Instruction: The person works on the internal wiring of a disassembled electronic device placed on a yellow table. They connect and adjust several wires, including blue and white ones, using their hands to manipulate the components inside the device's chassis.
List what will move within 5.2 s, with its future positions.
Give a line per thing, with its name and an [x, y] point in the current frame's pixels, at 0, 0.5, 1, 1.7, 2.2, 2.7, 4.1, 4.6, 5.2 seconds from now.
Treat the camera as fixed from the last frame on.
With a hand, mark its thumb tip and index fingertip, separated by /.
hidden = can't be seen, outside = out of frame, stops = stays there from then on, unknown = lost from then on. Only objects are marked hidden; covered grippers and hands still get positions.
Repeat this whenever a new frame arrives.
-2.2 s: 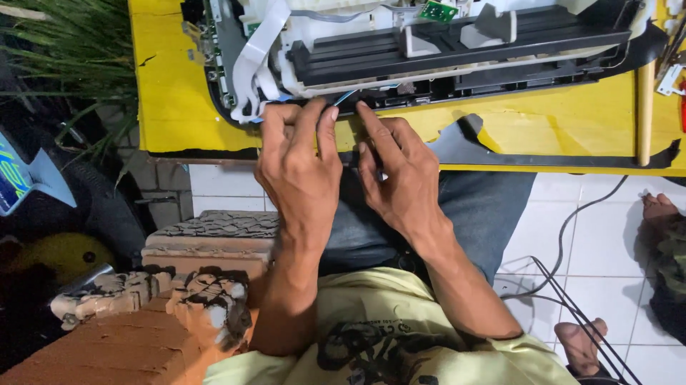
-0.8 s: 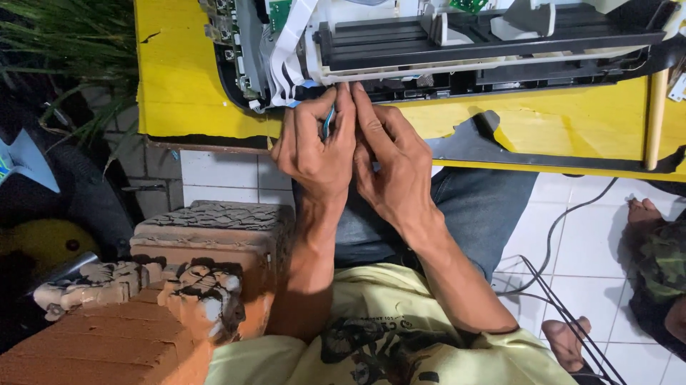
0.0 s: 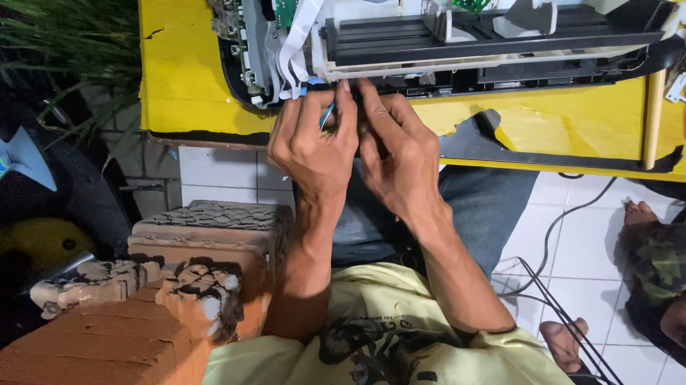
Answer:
blue and white wire with ferrite ring: [326, 115] [325, 118] [330, 106] [337, 89] [327, 103] [306, 132] [288, 130] [288, 127] [282, 133]
left hand: [338, 81]/[336, 100] [339, 88]/[336, 98] [339, 107]/[347, 85] [320, 114]/[329, 96] [316, 130]/[312, 109] [311, 117]/[311, 119] [294, 110]/[291, 113] [296, 130]/[284, 118] [274, 143]/[271, 133]
right hand: [369, 126]/[360, 84] [381, 124]/[372, 84] [379, 122]/[366, 84] [376, 122]/[363, 86] [373, 122]/[366, 84] [345, 128]/[337, 88] [320, 149]/[332, 88] [323, 153]/[333, 90] [328, 136]/[322, 114]

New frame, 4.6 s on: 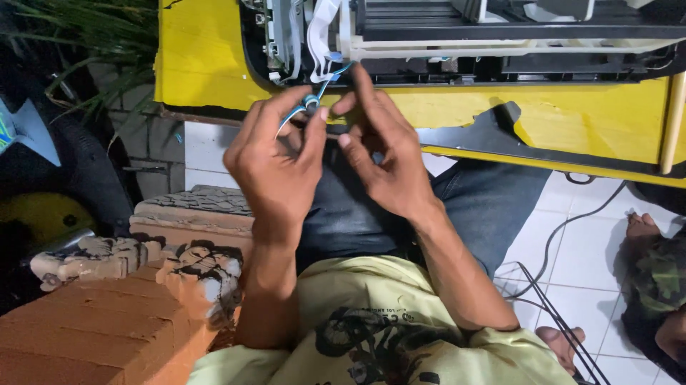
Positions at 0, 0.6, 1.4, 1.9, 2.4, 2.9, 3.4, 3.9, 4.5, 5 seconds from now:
blue and white wire with ferrite ring: [311, 103] [305, 108] [299, 96] [295, 90] [297, 83] [297, 88] [313, 86] [303, 83] [297, 41] [296, 55]
left hand: [318, 107]/[308, 92] [295, 118]/[293, 108] [290, 106]/[284, 97] [284, 101]/[283, 92] [287, 97]/[287, 82] [281, 89]/[289, 92] [294, 91]/[298, 91] [291, 90]/[290, 89] [292, 47]/[285, 52] [269, 63]/[286, 69]
right hand: [342, 134]/[359, 68] [350, 115]/[346, 91] unknown

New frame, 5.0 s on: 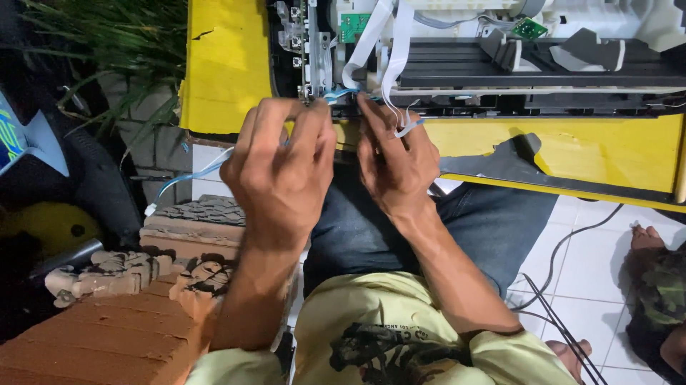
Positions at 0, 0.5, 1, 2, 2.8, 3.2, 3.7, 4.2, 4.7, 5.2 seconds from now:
blue and white wire with ferrite ring: [332, 97] [361, 118] [356, 106] [359, 102] [362, 95] [358, 92] [360, 99] [358, 120] [365, 115] [354, 103]
left hand: [304, 104]/[322, 112] [362, 136]/[364, 137] [350, 116]/[352, 112] [349, 110]/[352, 91] [338, 98]/[353, 76] [343, 81]/[347, 72] [347, 94]/[346, 107] [350, 141]/[354, 128] [354, 120]/[366, 91] [350, 107]/[347, 99]
right hand: [368, 129]/[365, 101] [365, 131]/[372, 103] [358, 119]/[372, 97] [365, 110]/[385, 104] [367, 108]/[384, 104] [369, 106]/[376, 99] [358, 116]/[384, 101] [361, 130]/[372, 118] [376, 118]/[386, 108] [371, 108]/[373, 98]

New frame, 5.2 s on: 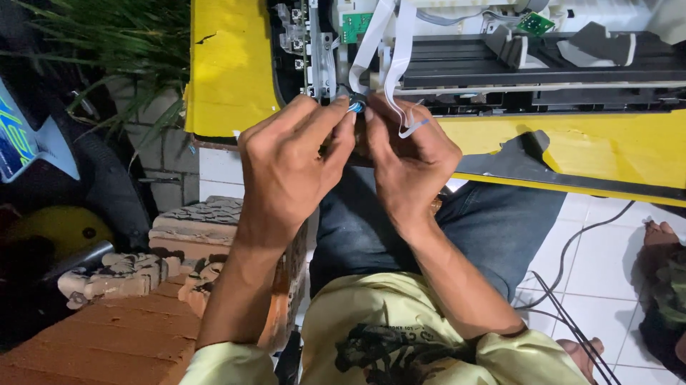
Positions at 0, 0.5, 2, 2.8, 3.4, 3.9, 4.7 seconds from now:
blue and white wire with ferrite ring: [356, 106] [352, 103] [327, 121] [273, 141] [246, 147] [216, 108] [251, 101]
left hand: [351, 110]/[348, 103] [349, 111]/[343, 85] [300, 146]/[303, 138] [240, 163]/[249, 157] [206, 165]/[237, 158] [199, 110]/[208, 93] [229, 24]/[236, 10]
right hand: [373, 111]/[374, 100] [357, 112]/[366, 96] [387, 110]/[388, 108] [382, 136]/[384, 141] [294, 188]/[295, 180] [317, 165]/[317, 160] [361, 166]/[367, 162]

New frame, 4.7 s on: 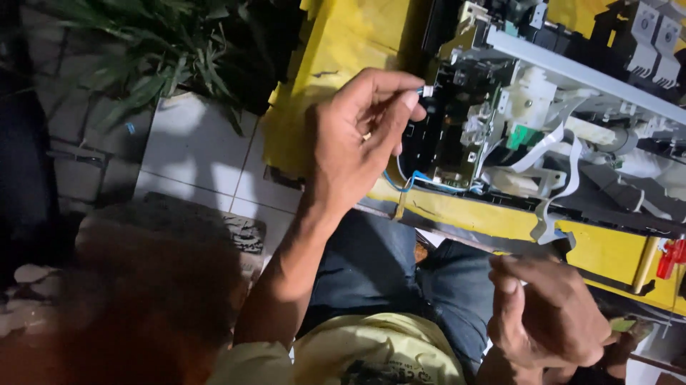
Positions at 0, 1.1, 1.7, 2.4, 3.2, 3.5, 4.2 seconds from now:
blue and white wire with ferrite ring: [409, 180] [413, 176] [445, 230] [454, 205] stops
small strip of yellow tape: [400, 209] [400, 209] [400, 209] [400, 209] [400, 209] [370, 208] [289, 205]
left hand: [411, 100]/[418, 89] [418, 83]/[415, 76] [471, 137]/[456, 117] [408, 130]/[395, 92] [425, 196]/[413, 188] [402, 207]/[388, 214] [291, 218]/[278, 238]

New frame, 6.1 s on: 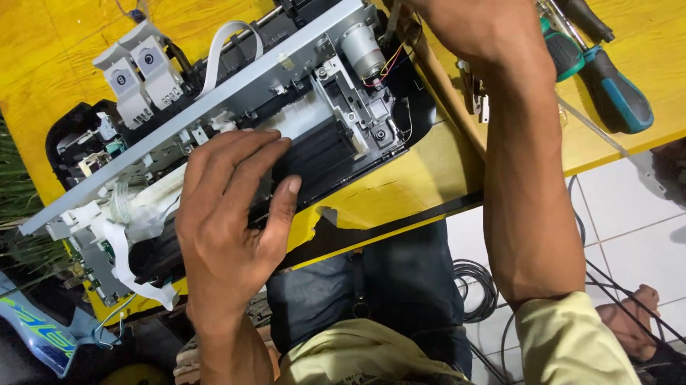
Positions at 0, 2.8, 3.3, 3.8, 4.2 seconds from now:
twisted multicolored wire: [394, 59] [313, 132] [287, 70] [209, 97] [320, 97]
right hand: outside [428, 150]/[418, 161] [403, 114]/[403, 115] [402, 115]/[388, 121] [399, 120]/[383, 127]

